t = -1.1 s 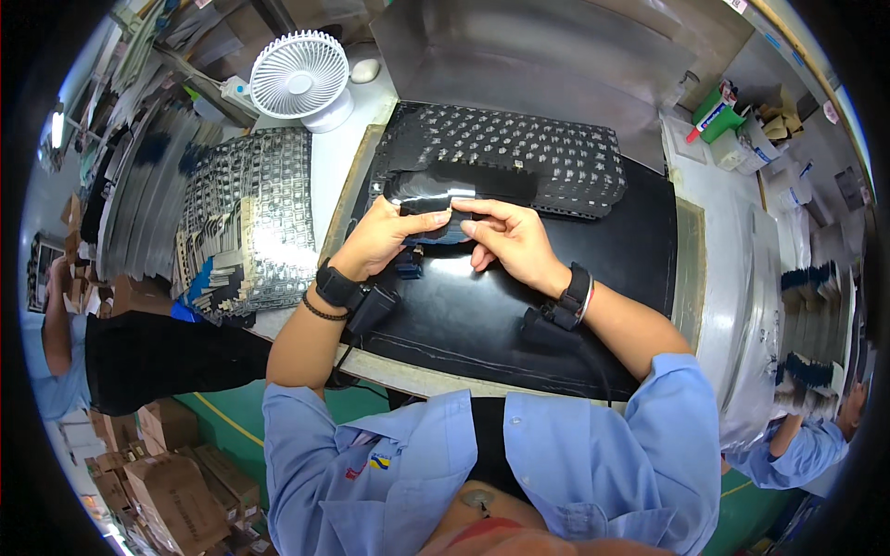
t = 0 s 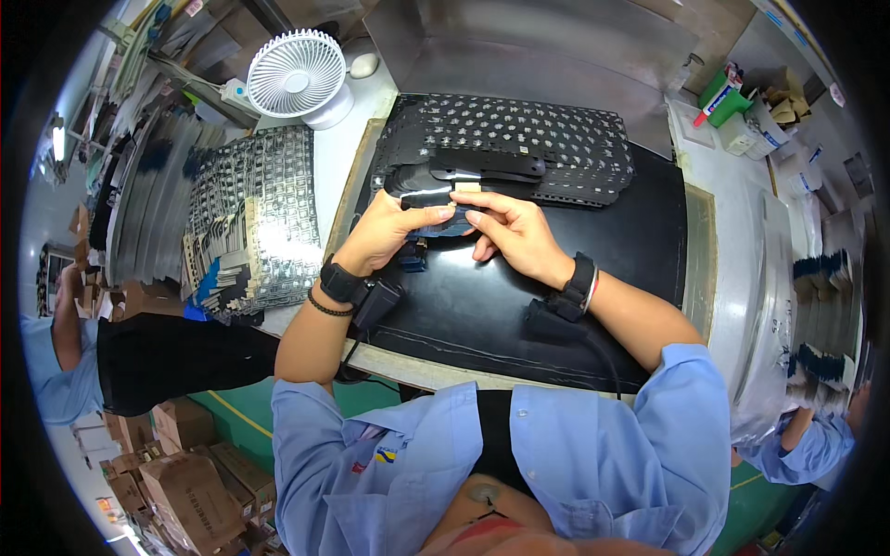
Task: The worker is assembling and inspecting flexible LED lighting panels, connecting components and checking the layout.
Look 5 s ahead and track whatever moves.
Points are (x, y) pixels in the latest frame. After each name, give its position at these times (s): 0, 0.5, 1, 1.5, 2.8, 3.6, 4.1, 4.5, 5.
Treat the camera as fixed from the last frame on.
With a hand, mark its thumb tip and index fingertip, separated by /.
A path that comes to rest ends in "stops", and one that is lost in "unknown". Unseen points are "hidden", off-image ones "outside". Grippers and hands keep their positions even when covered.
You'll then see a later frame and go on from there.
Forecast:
right hand: (471, 216)/(454, 198) (468, 221)/(451, 204) (471, 216)/(451, 201) (467, 221)/(451, 197) (486, 218)/(473, 195) (487, 211)/(472, 192) stops

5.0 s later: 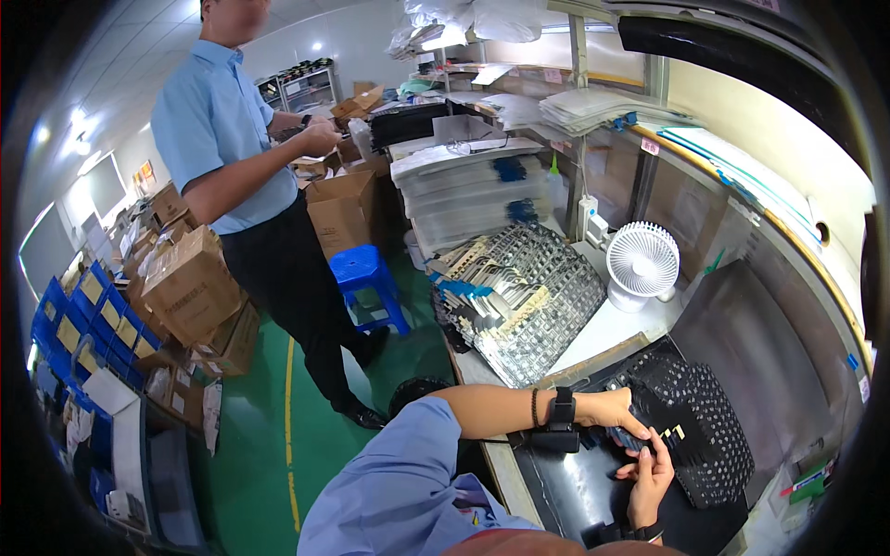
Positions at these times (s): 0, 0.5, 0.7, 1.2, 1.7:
single black perforated flexible panel: hidden (316, 154) (316, 154) (316, 154) (569, 338)
left hand: (645, 436)/(643, 436) (648, 435)/(644, 439) (648, 434)/(642, 440) (649, 436)/(646, 435) (650, 423)/(645, 415)
right hand: (646, 449)/(651, 429) (646, 448)/(653, 428) (646, 448)/(654, 427) (648, 453)/(654, 429) (545, 377)/(545, 360)

